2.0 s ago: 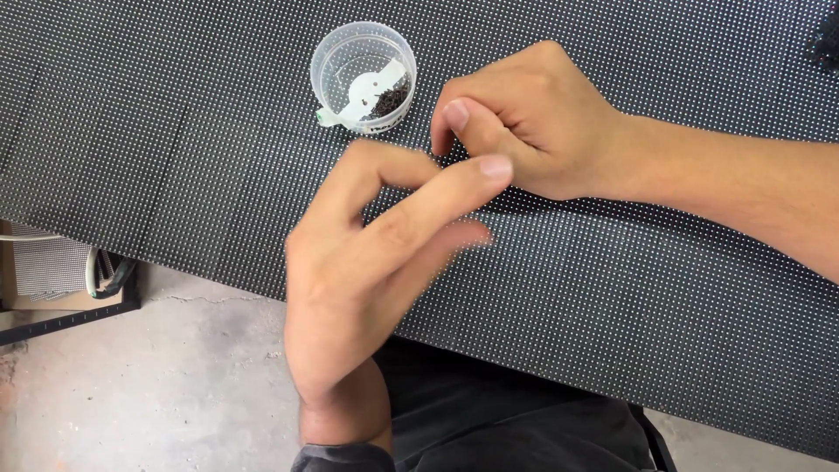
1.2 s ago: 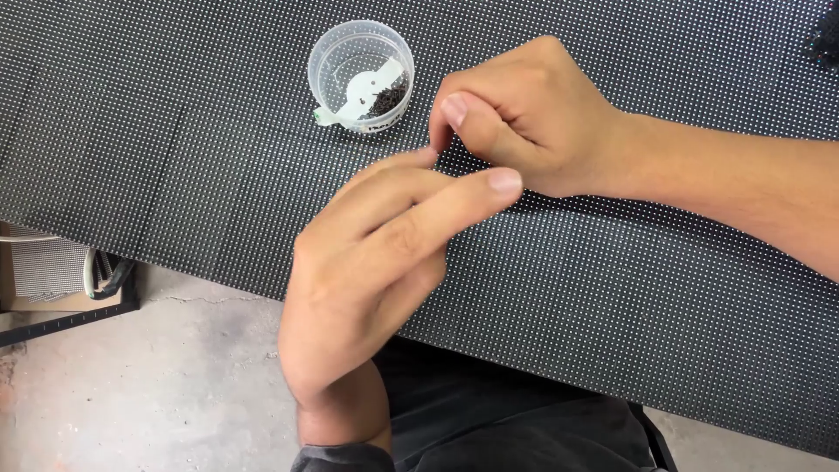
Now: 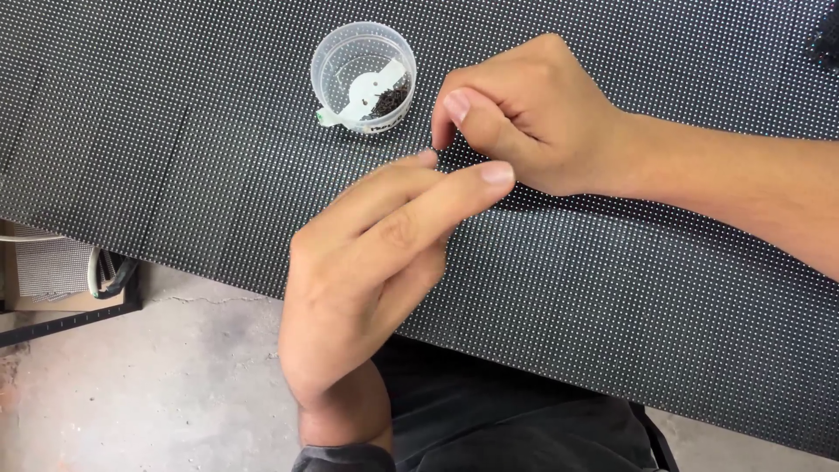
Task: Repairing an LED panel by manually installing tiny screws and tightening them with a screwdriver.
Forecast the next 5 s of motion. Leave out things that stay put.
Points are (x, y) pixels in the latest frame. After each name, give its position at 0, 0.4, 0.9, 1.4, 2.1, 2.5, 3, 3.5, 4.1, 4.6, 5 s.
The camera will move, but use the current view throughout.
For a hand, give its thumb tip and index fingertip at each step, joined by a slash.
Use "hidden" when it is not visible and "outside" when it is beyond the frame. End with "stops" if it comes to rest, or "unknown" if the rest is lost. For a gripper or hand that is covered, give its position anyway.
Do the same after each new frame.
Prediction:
left hand: (462, 201)/(493, 172) (468, 201)/(493, 163) (502, 222)/(513, 189) (507, 220)/(523, 184) (506, 219)/(546, 200) (505, 222)/(565, 207) (529, 226)/(576, 205) (504, 237)/(564, 220) (506, 230)/(554, 212) (511, 224)/(544, 189) (509, 218)/(543, 176)
right hand: (451, 100)/(440, 146) (450, 100)/(441, 147) (453, 98)/(442, 147) (454, 102)/(443, 149) (455, 100)/(443, 148) (454, 101)/(442, 149) (453, 101)/(442, 149) (494, 77)/(465, 104) (460, 77)/(476, 114) (437, 116)/(487, 127) (429, 122)/(489, 128)

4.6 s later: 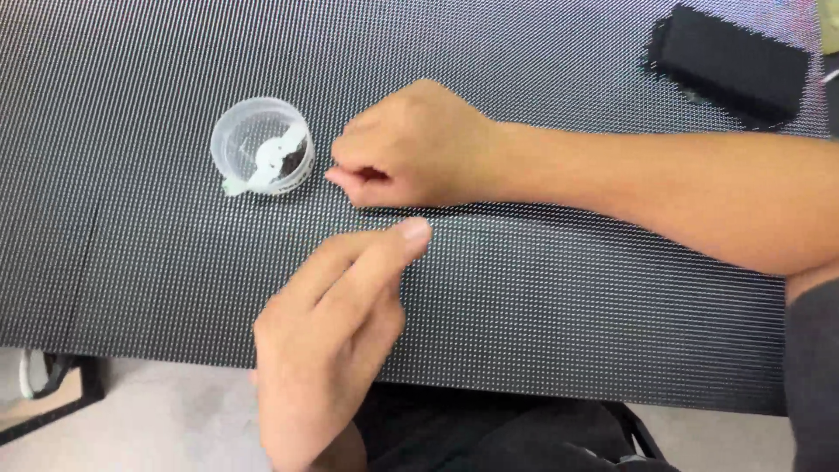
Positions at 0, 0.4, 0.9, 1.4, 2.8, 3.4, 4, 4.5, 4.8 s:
left hand: (401, 258)/(413, 225) (402, 252)/(409, 215) (401, 249)/(412, 221) (356, 257)/(349, 233) (383, 255)/(392, 253) (417, 298)/(406, 272) (404, 273)/(396, 273) (408, 276)/(396, 275) (409, 290)/(387, 272)

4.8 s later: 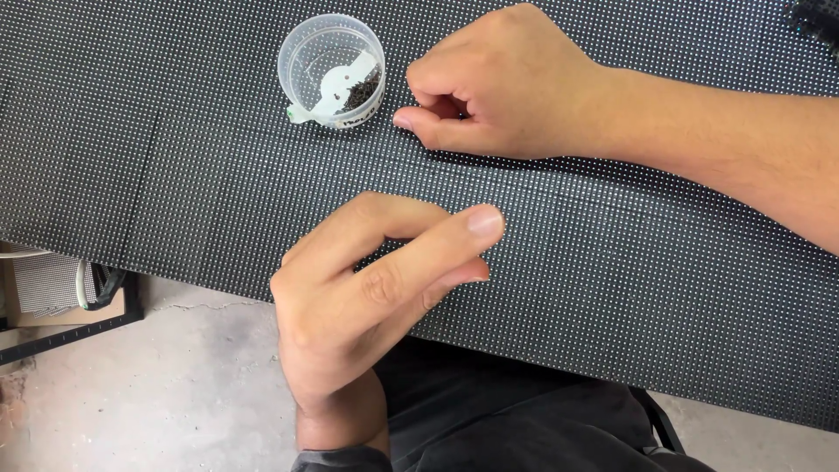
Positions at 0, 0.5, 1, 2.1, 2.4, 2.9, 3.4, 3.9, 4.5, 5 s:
black precision screwdriver with magenta cap: hidden hidden hidden hidden hidden hidden (257, 390) (296, 429) hidden hidden
left hand: (488, 246)/(482, 221) (489, 268)/(509, 263) (487, 279)/(526, 272) (496, 269)/(523, 258) (466, 246)/(516, 240) (465, 262)/(507, 252) (288, 381)/(249, 385) (317, 417)/(347, 396) (424, 269)/(421, 245) (411, 263)/(401, 224)
right hand: (404, 117)/(467, 112) (402, 116)/(467, 113) (402, 116)/(468, 112) (403, 115)/(466, 113) (402, 117)/(468, 113) (402, 115)/(468, 112) (411, 178)/(408, 240) (414, 303)/(355, 343) (417, 71)/(394, 134) (434, 11)/(418, 74)

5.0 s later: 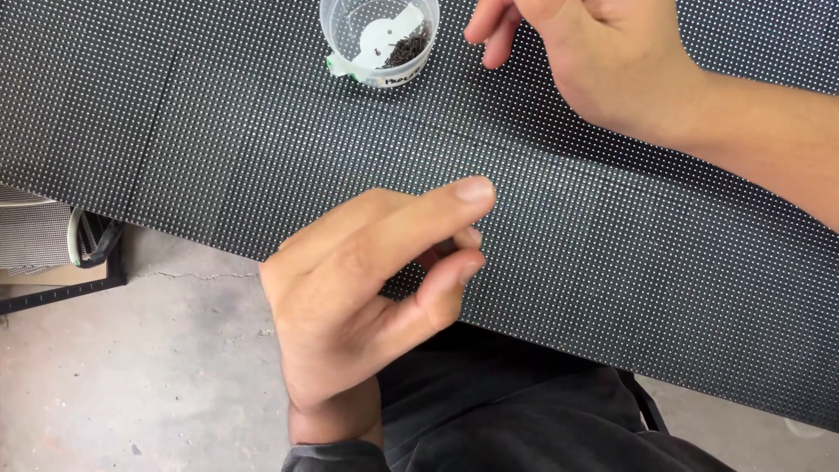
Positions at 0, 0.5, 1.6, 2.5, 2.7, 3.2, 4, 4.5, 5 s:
clear plastic cup of tiny black screws: (380, 34) (380, 34) (380, 34) (380, 34) (380, 34) (380, 34) (382, 24) (388, 67) (407, 78)
black precision screwdriver with magenta cap: hidden hidden hidden (441, 337) (447, 332) (399, 360) (241, 184) (315, 94) (372, 79)
left hand: (477, 240)/(477, 195) (495, 259)/(492, 216) (465, 257)/(490, 220) (437, 306)/(451, 304) (432, 300)/(451, 304) (455, 329)/(447, 290) (291, 156)/(277, 108) (342, 102)/(367, 82) (382, 73)/(396, 114)
right hand: outside/(474, 38) outside/(475, 55) outside/(472, 63) outside/(471, 67) (484, 2)/(470, 68) outside/(469, 42) (420, 91)/(408, 24) (417, 113)/(415, 58) (425, 136)/(422, 80)

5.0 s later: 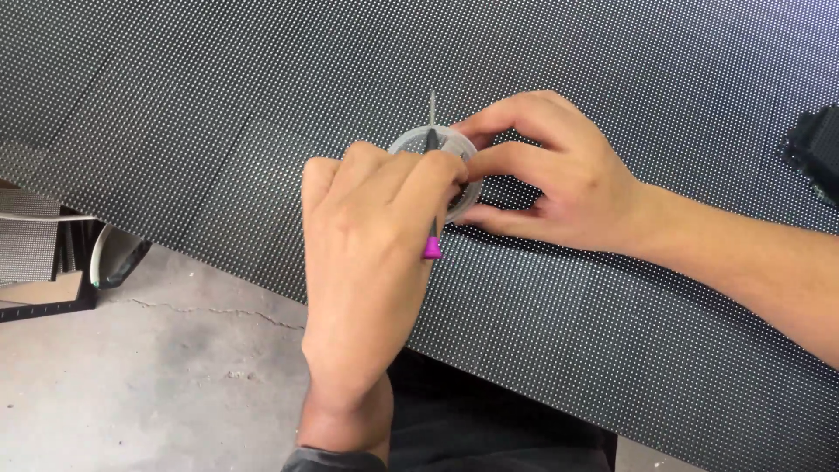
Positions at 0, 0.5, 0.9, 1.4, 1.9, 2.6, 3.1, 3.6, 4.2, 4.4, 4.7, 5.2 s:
clear plastic cup of tiny black screws: (446, 168) (442, 165) (440, 164) (453, 107) (443, 119) (429, 127) (431, 130) (430, 131) (429, 130) (429, 131) (432, 130) (426, 178)
black precision screwdriver with magenta cap: (433, 174) (390, 150) (373, 159) (424, 262) (437, 299) (451, 310) (457, 306) (457, 311) (459, 316) (453, 318) (442, 321) (369, 239)
left hand: (440, 171)/(447, 202) (428, 161)/(440, 152) (419, 179)/(432, 165) (440, 278)/(463, 280) (437, 304)/(461, 317) (443, 318)/(471, 329) (440, 316)/(481, 331) (446, 319)/(479, 334) (455, 319)/(481, 327) (443, 318)/(475, 325) (442, 321)/(466, 328) (420, 237)/(415, 219)
right hand: (459, 216)/(461, 173) (465, 211)/(467, 167) (461, 210)/(468, 165) (470, 155)/(487, 116) (463, 152)/(481, 120) (456, 160)/(501, 151) (453, 166)/(538, 192) (452, 167)/(536, 190) (457, 167)/(484, 145) (458, 166)/(475, 138) (457, 171)/(470, 134) (461, 220)/(458, 171)

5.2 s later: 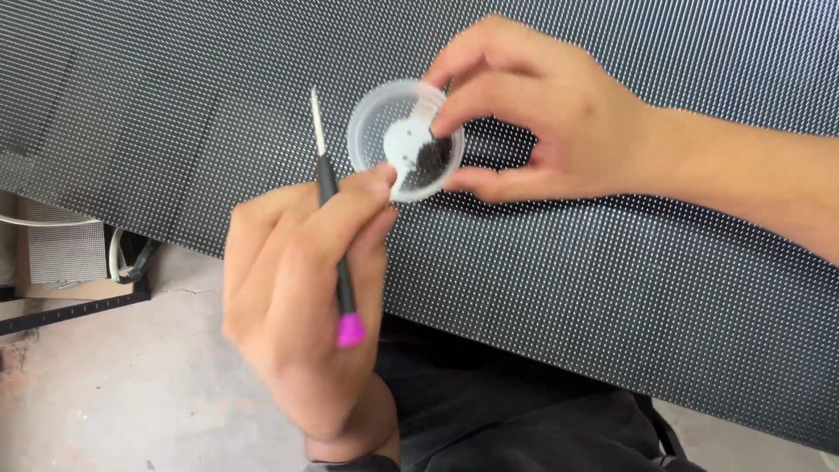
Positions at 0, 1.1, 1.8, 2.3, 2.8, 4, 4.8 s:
clear plastic cup of tiny black screws: (405, 140) (424, 127) (424, 112) (423, 81) (419, 83) (416, 88) (416, 76)
black precision screwdriver with magenta cap: (332, 214) (363, 117) (339, 145) (462, 247) (472, 273) (476, 276) (413, 259)
left hand: (387, 207)/(381, 187) (412, 129)/(410, 115) (400, 155)/(405, 154) (491, 256)/(503, 265) (493, 274)/(499, 286) (465, 272)/(500, 276) (457, 261)/(397, 215)
right hand: (447, 182)/(438, 128) (463, 176)/(456, 115) (449, 158)/(464, 105) (453, 128)/(468, 82) (451, 128)/(465, 82) (446, 129)/(461, 84) (446, 112)/(457, 62)

